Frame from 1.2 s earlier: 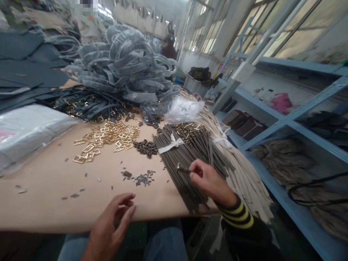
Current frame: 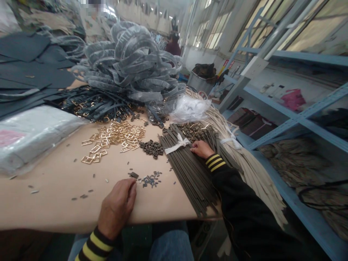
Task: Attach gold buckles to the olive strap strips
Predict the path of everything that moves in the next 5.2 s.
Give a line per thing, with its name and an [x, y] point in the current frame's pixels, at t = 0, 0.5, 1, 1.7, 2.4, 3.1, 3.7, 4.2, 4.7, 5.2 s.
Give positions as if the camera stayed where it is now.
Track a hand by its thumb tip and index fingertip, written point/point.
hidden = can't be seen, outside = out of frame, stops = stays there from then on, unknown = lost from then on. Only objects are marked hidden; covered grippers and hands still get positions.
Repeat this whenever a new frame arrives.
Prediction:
olive strap strip: hidden hidden hidden [151, 253] outside outside outside outside outside outside
left hand: [135, 187]/[136, 182] [135, 188]/[137, 183] [135, 188]/[136, 183] [130, 230]/[125, 247] [149, 256]/outside [135, 252]/outside [144, 244]/outside [147, 254]/outside [150, 257]/[145, 259] outside
right hand: [191, 150]/[193, 150] [192, 151]/[193, 151] [194, 149]/[194, 149] outside outside outside outside outside outside outside

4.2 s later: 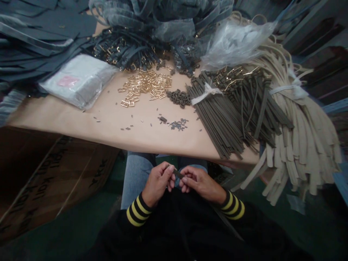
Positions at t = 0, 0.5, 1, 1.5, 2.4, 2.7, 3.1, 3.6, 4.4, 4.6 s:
olive strap strip: [179, 175] [178, 176] [178, 173] [177, 175] [190, 184] [189, 181] [180, 173] [175, 169] [178, 154] [179, 154]
left hand: [174, 165]/[173, 174] [176, 169]/[173, 169] [178, 175]/[182, 175] [177, 175]/[177, 179] [170, 163]/[170, 171] [169, 162]/[169, 170] [175, 169]/[176, 169] [175, 164]/[173, 164] [181, 106]/[183, 109] [182, 103]/[184, 107]
right hand: [180, 179]/[180, 176] [178, 179]/[178, 178] [176, 174]/[177, 174] [177, 175]/[177, 175] [183, 180]/[181, 183] [191, 184]/[187, 188] [181, 175]/[182, 183] [176, 173]/[178, 181] [181, 155]/[178, 164] [182, 155]/[179, 164]

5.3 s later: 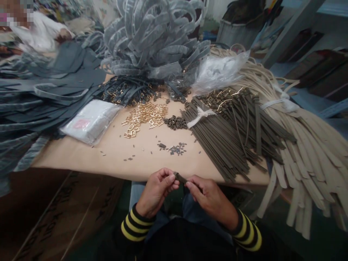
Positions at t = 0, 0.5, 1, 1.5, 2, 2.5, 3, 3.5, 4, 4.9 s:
olive strap strip: [182, 181] [184, 188] [184, 167] [184, 163] [194, 175] [196, 189] [191, 204] [191, 205] [193, 194] [185, 214]
gold rectangular buckle: hidden hidden hidden hidden [186, 180] [188, 195] [187, 211] [186, 213] [187, 211] [194, 219]
small olive keeper loop: [177, 176] [183, 188] [186, 168] [186, 165] [197, 179] [198, 193] hidden hidden hidden hidden
left hand: [179, 176]/[175, 178] [183, 185]/[180, 190] [150, 148]/[152, 149] [134, 131]/[134, 135] [189, 190]/[190, 190] [188, 198]/[186, 197] [192, 209]/[188, 215] [192, 213]/[187, 217] [187, 208]/[184, 213] [192, 215]/[190, 219]
right hand: [187, 183]/[190, 195] [180, 190]/[181, 192] [185, 171]/[189, 183] [186, 166]/[187, 177] [188, 180]/[188, 192] [189, 198]/[197, 214] [188, 213]/[194, 225] [187, 213]/[194, 225] [197, 202]/[197, 209] [194, 219]/[190, 218]

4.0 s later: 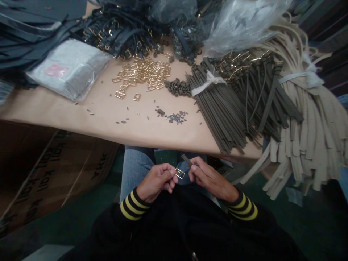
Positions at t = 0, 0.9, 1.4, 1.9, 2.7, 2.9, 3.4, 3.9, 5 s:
olive strap strip: [187, 160] [177, 176] [176, 170] [186, 173] [184, 176] [184, 175] [183, 174] [179, 172] [181, 185]
gold rectangular buckle: [179, 173] [186, 180] [184, 177] [182, 175] [179, 174] [179, 175] [180, 177] [180, 175] [181, 188]
left hand: [180, 171]/[176, 175] [184, 177]/[181, 180] [180, 171]/[177, 172] [182, 168]/[179, 171] [181, 168]/[176, 168] [180, 168]/[176, 168] [180, 169]/[177, 170] [179, 172]/[180, 175] [183, 188]/[180, 189]
right hand: [190, 167]/[188, 173] [185, 180]/[182, 179] [187, 179]/[181, 180] [187, 177]/[184, 171] [180, 181]/[177, 171] [181, 179]/[178, 173] [182, 180]/[179, 175] [179, 175]/[180, 171] [179, 188]/[179, 186]

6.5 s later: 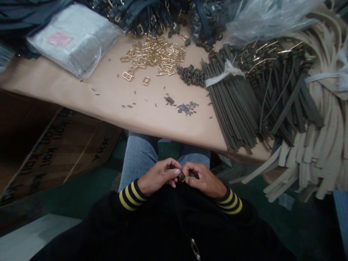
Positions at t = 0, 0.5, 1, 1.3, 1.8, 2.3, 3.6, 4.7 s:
olive strap strip: [184, 175] [185, 176] [183, 176] [182, 177] [181, 174] [180, 172] [180, 170] [184, 167]
gold rectangular buckle: [183, 178] [182, 178] [180, 176] [178, 176] [179, 174] [179, 172] [178, 169] [177, 165]
left hand: [184, 172]/[182, 170] [182, 176]/[176, 174] [181, 175]/[173, 170] [179, 175]/[173, 170] [177, 175]/[176, 167] [176, 173]/[178, 173] [178, 167]/[175, 169] [176, 166]/[175, 163]
right hand: [185, 179]/[187, 180] [185, 180]/[187, 181] [188, 180]/[189, 180] [187, 181]/[188, 180] [184, 179]/[185, 179] [182, 178]/[181, 179] [181, 172]/[185, 180] [176, 169]/[176, 168]

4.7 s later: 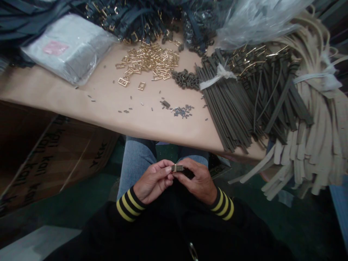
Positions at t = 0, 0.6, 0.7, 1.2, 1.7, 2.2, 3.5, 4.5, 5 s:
gold rectangular buckle: [175, 168] [174, 167] [171, 166] [170, 163] [173, 170] [173, 169] [177, 170] [171, 171] [172, 174]
left hand: [174, 169]/[173, 167] [174, 170]/[173, 167] [173, 169]/[172, 165] [174, 169]/[173, 164] [173, 175]/[178, 169] [173, 175]/[174, 171] [177, 174]/[175, 173] [169, 170]/[169, 173] [172, 175]/[167, 176]
right hand: [175, 173]/[174, 171] [173, 173]/[174, 170] [172, 172]/[171, 168] [171, 172]/[171, 164] [173, 177]/[176, 171] [171, 180]/[174, 173] [171, 178]/[178, 174] [177, 174]/[169, 169] [181, 173]/[177, 170]

